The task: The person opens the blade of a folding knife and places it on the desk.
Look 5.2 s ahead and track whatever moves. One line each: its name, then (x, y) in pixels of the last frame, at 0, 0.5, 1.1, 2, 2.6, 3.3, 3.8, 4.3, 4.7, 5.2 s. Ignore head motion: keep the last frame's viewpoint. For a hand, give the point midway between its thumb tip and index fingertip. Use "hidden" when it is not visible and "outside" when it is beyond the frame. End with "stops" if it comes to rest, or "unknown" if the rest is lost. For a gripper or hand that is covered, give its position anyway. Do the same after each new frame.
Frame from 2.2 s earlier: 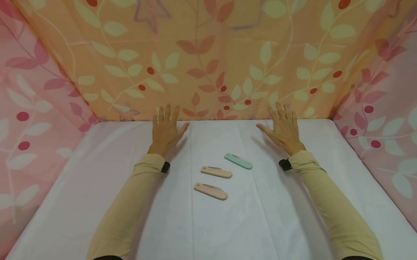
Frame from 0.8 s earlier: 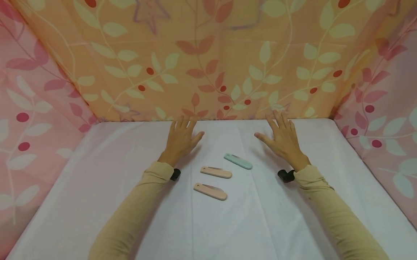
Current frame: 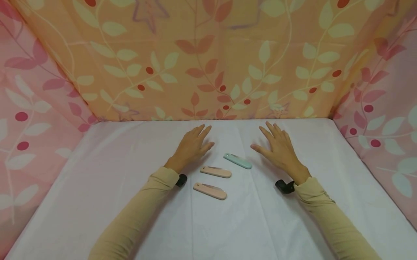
mint green folding knife: (238, 160) (238, 160) (238, 160) (236, 162) (234, 159) (230, 157) (230, 156) (228, 161) (226, 166) (226, 168)
left hand: (211, 136) (218, 145) (222, 152) (223, 159) (221, 158) (216, 158) (216, 160) (222, 160) (224, 163) (226, 165)
right hand: (256, 137) (252, 146) (246, 158) (243, 166) (241, 164) (241, 160) (239, 157) (237, 158) (234, 160) (233, 161)

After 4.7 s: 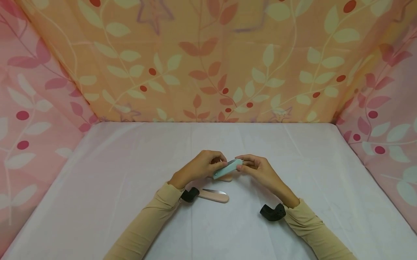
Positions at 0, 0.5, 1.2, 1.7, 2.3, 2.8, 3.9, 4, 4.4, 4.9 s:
left hand: (226, 166) (228, 169) (226, 168) (226, 166) (228, 169) (224, 163) (219, 157) (219, 157) (220, 160) (220, 163)
right hand: (236, 163) (235, 164) (235, 165) (237, 165) (235, 166) (238, 164) (241, 163) (240, 164) (239, 167) (236, 174)

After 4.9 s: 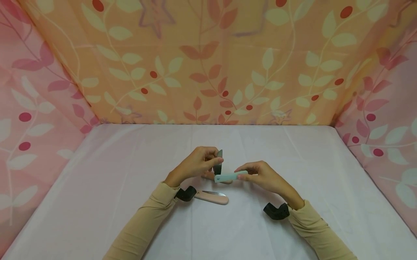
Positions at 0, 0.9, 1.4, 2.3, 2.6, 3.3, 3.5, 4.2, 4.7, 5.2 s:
mint green folding knife: (224, 176) (227, 164) (231, 154) (228, 152) (228, 156) (230, 153) (231, 152) (224, 146) (222, 137) (218, 134)
left hand: (220, 165) (214, 153) (215, 147) (212, 145) (212, 147) (214, 147) (212, 148) (203, 146) (200, 138) (197, 135)
right hand: (236, 176) (243, 163) (248, 155) (244, 160) (240, 167) (244, 162) (246, 160) (242, 147) (240, 139) (236, 136)

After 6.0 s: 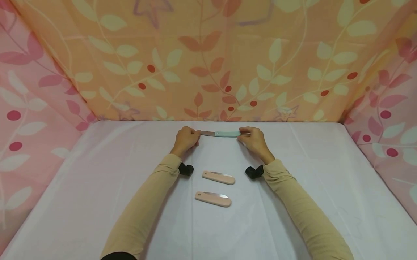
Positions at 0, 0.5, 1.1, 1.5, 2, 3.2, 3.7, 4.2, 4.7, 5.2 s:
left hand: (198, 136) (199, 136) (201, 139) (203, 143) (207, 153) (217, 174) (216, 179) (217, 181) (220, 179) (220, 176)
right hand: (239, 133) (239, 134) (240, 137) (239, 143) (237, 155) (233, 181) (231, 183) (230, 184) (230, 182) (230, 179)

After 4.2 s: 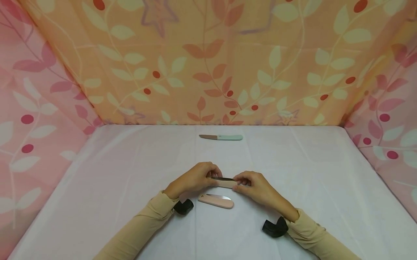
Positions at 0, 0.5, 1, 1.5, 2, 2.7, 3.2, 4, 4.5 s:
peach folding knife: (222, 183) (222, 183) (223, 181) (220, 178) (220, 179) (219, 182) (221, 180) (228, 174) (232, 169)
left hand: (219, 182) (223, 181) (222, 177) (218, 169) (220, 169) (223, 171) (220, 169) (214, 164) (213, 163)
right hand: (232, 186) (232, 183) (232, 180) (233, 179) (233, 179) (231, 183) (235, 178) (243, 171) (249, 165)

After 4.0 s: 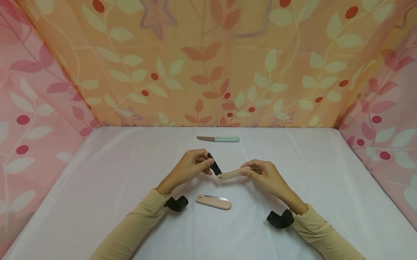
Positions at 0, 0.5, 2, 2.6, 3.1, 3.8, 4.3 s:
peach folding knife: (225, 175) (229, 170) (234, 161) (229, 162) (225, 163) (220, 152) (220, 151)
left hand: (212, 165) (211, 164) (212, 170) (206, 163) (200, 161) (197, 150) (198, 149)
right hand: (241, 172) (247, 166) (256, 155) (249, 162) (246, 166) (241, 153) (240, 150)

